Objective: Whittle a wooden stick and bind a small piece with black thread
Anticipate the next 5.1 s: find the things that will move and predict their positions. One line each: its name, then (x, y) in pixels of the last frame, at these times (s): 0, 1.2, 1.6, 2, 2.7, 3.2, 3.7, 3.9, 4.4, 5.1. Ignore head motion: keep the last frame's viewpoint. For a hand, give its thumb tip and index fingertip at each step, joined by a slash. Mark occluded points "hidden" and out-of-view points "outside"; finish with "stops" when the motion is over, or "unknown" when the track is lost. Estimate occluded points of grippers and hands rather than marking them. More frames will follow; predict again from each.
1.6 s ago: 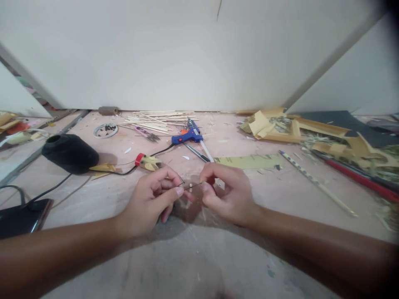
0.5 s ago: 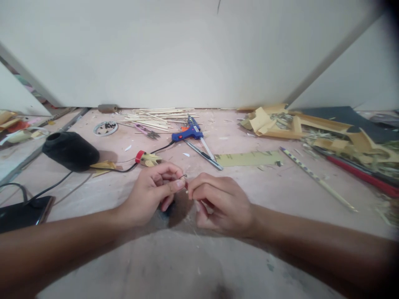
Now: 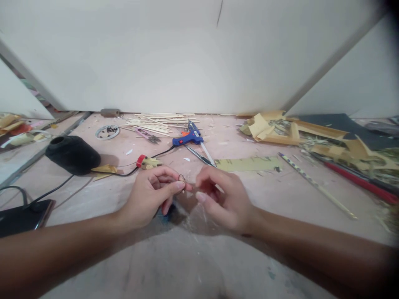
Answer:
small wooden piece with black thread: (185, 185) (185, 183) (189, 184) (190, 189) (191, 191) (190, 193) (190, 196) (190, 195) (190, 195) (191, 200)
left hand: (186, 181)/(180, 184) (183, 176)/(178, 178) (187, 194)/(177, 180) (189, 192)/(177, 198) (184, 190)/(182, 195) (184, 192)/(183, 197) (184, 195)/(183, 199) (185, 193)/(185, 196) (187, 195)/(186, 199) (188, 199)/(184, 206)
right hand: (198, 194)/(198, 192) (191, 190)/(183, 190) (194, 189)/(192, 198) (195, 190)/(199, 205) (196, 196)/(193, 197) (196, 195)/(193, 197) (195, 199)/(193, 200) (196, 197)/(194, 204) (197, 197)/(196, 203) (197, 203)/(201, 208)

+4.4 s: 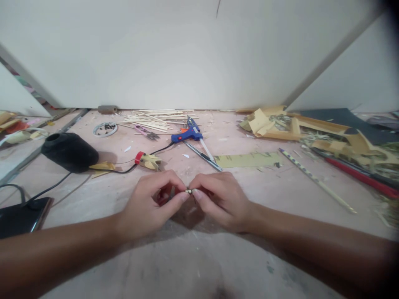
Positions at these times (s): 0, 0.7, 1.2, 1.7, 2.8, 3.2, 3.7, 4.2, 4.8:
left hand: (185, 191)/(184, 195) (187, 195)/(183, 202) (184, 193)/(184, 201) (183, 190)/(184, 198) (187, 187)/(182, 196) (188, 190)/(182, 198) (184, 187)/(180, 196) (185, 192)/(192, 192) (191, 196)/(187, 204)
right hand: (195, 193)/(194, 200) (195, 199)/(200, 204) (196, 197)/(199, 201) (194, 193)/(195, 199) (195, 191)/(192, 196) (194, 192)/(193, 196) (194, 187)/(194, 190) (196, 188)/(196, 193) (197, 186)/(197, 190)

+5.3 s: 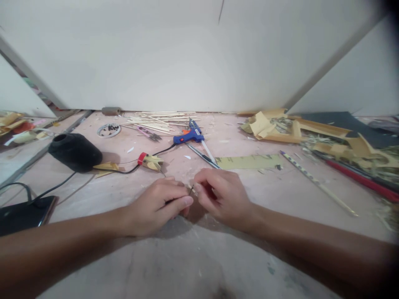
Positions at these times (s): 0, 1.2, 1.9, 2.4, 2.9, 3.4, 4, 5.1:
small wooden piece with black thread: (192, 189) (192, 185) (185, 185) (186, 186) (186, 186) (188, 191) stops
left hand: (193, 199)/(185, 219) (191, 183)/(194, 211) (190, 177)/(187, 187) (189, 181)/(187, 191) (186, 185)/(188, 190) (187, 188)/(186, 191) stops
right hand: (198, 185)/(198, 189) (200, 186)/(201, 192) (193, 189)/(193, 196) (193, 187)/(196, 196) (193, 191)/(193, 194) stops

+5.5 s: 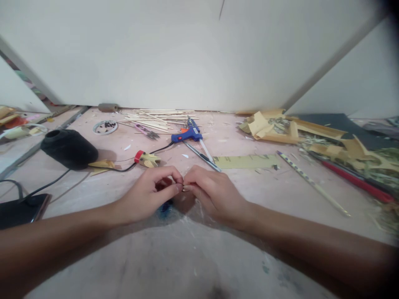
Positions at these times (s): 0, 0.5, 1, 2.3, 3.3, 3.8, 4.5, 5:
left hand: (182, 186)/(182, 192) (182, 186)/(184, 191) (182, 183)/(184, 189) (180, 180)/(184, 184) (177, 179)/(180, 184) (182, 180)/(181, 190) stops

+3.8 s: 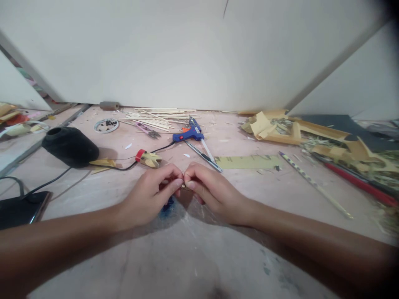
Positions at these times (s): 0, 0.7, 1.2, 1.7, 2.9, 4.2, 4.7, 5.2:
small wooden piece with black thread: (183, 185) (186, 185) (185, 186) (186, 182) (186, 181) (184, 185) (183, 188) (183, 193)
left hand: (183, 180)/(183, 189) (183, 180)/(181, 190) (184, 181)/(181, 190) (182, 180)/(180, 187) (179, 184)/(179, 190) (180, 184)/(179, 190) (178, 183)/(178, 190) (178, 188)/(178, 194)
right hand: (189, 181)/(189, 189) (190, 178)/(190, 186) (188, 179)/(189, 187) (191, 176)/(187, 178) (200, 174)/(197, 177) (192, 187)/(188, 191) (191, 190)/(189, 193) (193, 196)/(188, 199)

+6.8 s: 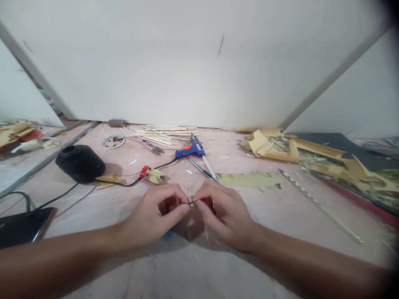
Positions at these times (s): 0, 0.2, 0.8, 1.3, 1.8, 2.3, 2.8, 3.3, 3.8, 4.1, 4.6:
small wooden piece with black thread: (191, 203) (189, 206) (189, 207) (190, 206) (191, 204) (193, 213) (195, 217) (191, 209) (194, 212) (191, 209) (194, 217)
pink-handled thread snips: (152, 147) (152, 147) (152, 147) (152, 147) (152, 147) (150, 145) (150, 129) (233, 178) (234, 201) (217, 209) (214, 221)
left hand: (188, 204)/(186, 210) (187, 202)/(183, 209) (186, 203)/(184, 209) (189, 201)/(183, 208) (190, 204)/(185, 213) (191, 211)/(187, 220) (192, 216)/(188, 223) (187, 208)/(185, 218) (188, 208)/(187, 220) (185, 204)/(185, 218) (189, 210)/(189, 222)
right hand: (199, 202)/(196, 207) (198, 211)/(195, 216) (197, 215)/(195, 217) (189, 212)/(197, 218) (193, 208)/(197, 216) (153, 147)/(158, 148) (151, 122)/(159, 135) (228, 179)/(239, 181) (233, 195)/(231, 213) (218, 201)/(223, 229) (216, 215)/(225, 238)

